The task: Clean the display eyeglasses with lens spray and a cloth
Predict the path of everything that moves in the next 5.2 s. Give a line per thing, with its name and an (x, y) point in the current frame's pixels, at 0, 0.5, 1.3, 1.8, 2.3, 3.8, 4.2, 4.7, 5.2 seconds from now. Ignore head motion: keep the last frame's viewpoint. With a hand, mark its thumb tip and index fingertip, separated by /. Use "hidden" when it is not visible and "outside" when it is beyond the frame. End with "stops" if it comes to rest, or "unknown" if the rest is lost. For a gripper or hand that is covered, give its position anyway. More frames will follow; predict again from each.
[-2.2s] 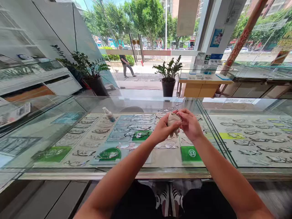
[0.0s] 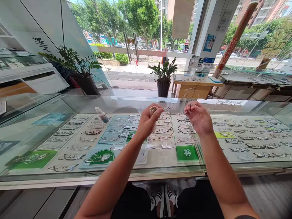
beige cleaning cloth: (153, 112) (159, 116) (153, 114) (135, 66) (140, 73) (142, 75) (146, 78) stops
thin metal eyeglasses with dark temple tips: (183, 107) (172, 116) (169, 108) (178, 62) (174, 69) (176, 68) stops
left hand: (162, 109)/(164, 113) (175, 126)/(166, 101) (170, 114)/(160, 98) (164, 67)/(142, 49) (163, 77)/(152, 62) (163, 73)/(152, 63) (165, 75)/(152, 66) (166, 76)/(153, 68) (167, 76)/(153, 69)
right hand: (193, 106)/(192, 109) (183, 118)/(184, 121) (184, 114)/(179, 107) (185, 70)/(198, 46) (184, 74)/(189, 58) (186, 77)/(192, 63) (187, 78)/(191, 65) stops

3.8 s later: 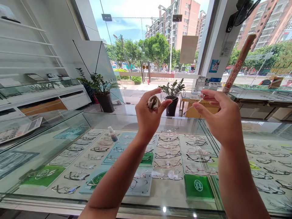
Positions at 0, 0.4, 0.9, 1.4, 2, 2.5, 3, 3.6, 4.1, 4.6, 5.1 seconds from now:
left hand: (172, 100)/(163, 92) (175, 103)/(163, 94) (175, 103)/(163, 96) (176, 103)/(164, 97) (173, 104)/(165, 97) (173, 104)/(165, 97) (175, 105)/(164, 98) (176, 105)/(165, 98) (175, 104)/(165, 97) (172, 102)/(162, 92) (169, 101)/(153, 89)
right hand: (195, 104)/(200, 91) (196, 104)/(199, 92) (197, 105)/(199, 93) (197, 104)/(201, 92) (196, 105)/(201, 92) (197, 104)/(201, 91) (198, 104)/(200, 92) (198, 105)/(201, 93) (198, 105)/(201, 93) (197, 103)/(201, 87) (190, 102)/(195, 83)

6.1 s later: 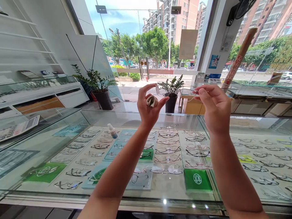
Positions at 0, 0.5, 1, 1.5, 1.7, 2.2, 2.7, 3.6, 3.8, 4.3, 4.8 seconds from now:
beige cleaning cloth: (152, 102) (161, 112) (162, 109) (165, 109) (166, 108) (205, 147) (192, 154) (126, 211) (126, 210) (176, 177) (182, 136)
thin metal eyeglasses with dark temple tips: (186, 93) (190, 94) (183, 99) (182, 104) (185, 108) (221, 141) (209, 158) (157, 192) (157, 191) (192, 177) hidden
left hand: (169, 99)/(156, 87) (180, 105)/(162, 90) (181, 109)/(170, 91) (184, 112)/(177, 92) (185, 115)/(180, 92) (226, 157)/(212, 159) (215, 164)/(202, 161) (150, 216)/(141, 216) (149, 216)/(140, 216) (185, 184)/(174, 189) (203, 154)/(203, 152)
right hand: (200, 90)/(197, 91) (212, 86)/(198, 86) (193, 103)/(191, 101) (190, 107)/(188, 111) (191, 109)/(187, 109) (227, 141)/(222, 141) (219, 172)/(212, 163) (201, 150)/(200, 152) (200, 147)/(199, 148) (214, 138)/(212, 137) (225, 141)/(221, 139)

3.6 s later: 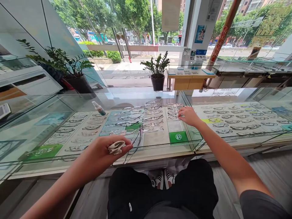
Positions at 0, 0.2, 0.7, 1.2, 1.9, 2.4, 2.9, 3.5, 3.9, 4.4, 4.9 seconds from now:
beige cleaning cloth: (116, 147) (116, 147) (152, 128) (162, 107) (141, 109) (97, 130) (100, 135) stops
thin metal eyeglasses with dark temple tips: (139, 137) (138, 137) (163, 126) hidden hidden (99, 149) (101, 151) hidden hidden hidden hidden
pale thin-framed eyeglasses with tag: (152, 129) (152, 129) hidden hidden hidden (151, 129) (151, 126) (151, 121) (151, 121) (152, 113) (151, 103)
left hand: (133, 147)/(129, 151) (132, 147)/(128, 152) (158, 130)/(151, 135) (178, 118)/(179, 117) (166, 118)/(165, 119) (104, 128)/(100, 131) (105, 132)/(104, 134) (105, 131)/(103, 135) stops
right hand: (179, 117)/(178, 118) (178, 115)/(178, 116) (189, 107)/(188, 107) (198, 108)/(195, 108) (198, 108)/(197, 108) (151, 132)/(152, 131) (154, 126)/(155, 128) (154, 120)/(154, 122) (154, 121)/(155, 124) (154, 112)/(156, 113) (155, 103)/(156, 104)

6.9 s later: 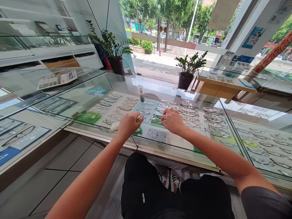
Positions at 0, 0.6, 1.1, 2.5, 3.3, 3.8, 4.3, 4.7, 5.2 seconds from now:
beige cleaning cloth: (139, 118) (139, 118) (138, 117) (132, 115) stops
pinkish thin-framed eyeglasses with tag: (161, 120) (162, 115) (195, 112) (209, 106) (199, 106) (202, 106) (205, 100) (204, 101) (208, 104)
left hand: (143, 116)/(139, 121) (142, 117)/(138, 122) (141, 116)/(138, 120) (201, 105)/(198, 108) (203, 105)/(198, 106) (188, 95)/(187, 96) (195, 101)/(198, 97) (200, 107)/(201, 106) (201, 110)/(202, 111)
right hand: (161, 121)/(162, 123) (163, 115)/(163, 117) (195, 112)/(195, 115) (221, 107)/(216, 109) (203, 104)/(201, 104) (207, 105)/(205, 107) (214, 100)/(214, 103) (219, 100)/(215, 103) (219, 100)/(217, 101)

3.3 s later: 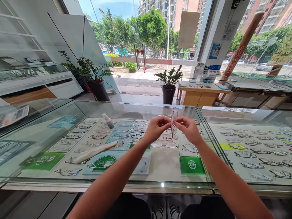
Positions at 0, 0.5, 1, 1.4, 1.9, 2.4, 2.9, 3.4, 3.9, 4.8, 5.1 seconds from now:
small lens spray bottle: (108, 121) (108, 121) (108, 121) (108, 121) (108, 121) (108, 121) (108, 121) (139, 109) (156, 123) (165, 126) (167, 129)
pinkish thin-framed eyeglasses with tag: (174, 123) (177, 123) (178, 116) (177, 117) (181, 120) (188, 113) (188, 115) (191, 113) (176, 121) (171, 122) (173, 122)
left hand: (174, 124)/(171, 124) (159, 114)/(160, 115) (166, 120)/(168, 115) (173, 125)/(175, 124) (175, 128)/(176, 128) (122, 109)/(105, 101) (115, 119)/(110, 115) (147, 110)/(143, 107) (151, 108)/(158, 126) (170, 121)/(166, 131) (175, 127)/(166, 135)
right hand: (174, 123)/(174, 122) (178, 122)/(178, 125) (184, 117)/(185, 119) (186, 118)/(185, 120) (187, 116)/(187, 117) (195, 114)/(195, 114) (194, 114)/(194, 113) (191, 115)/(191, 115) (180, 121)/(178, 122) stops

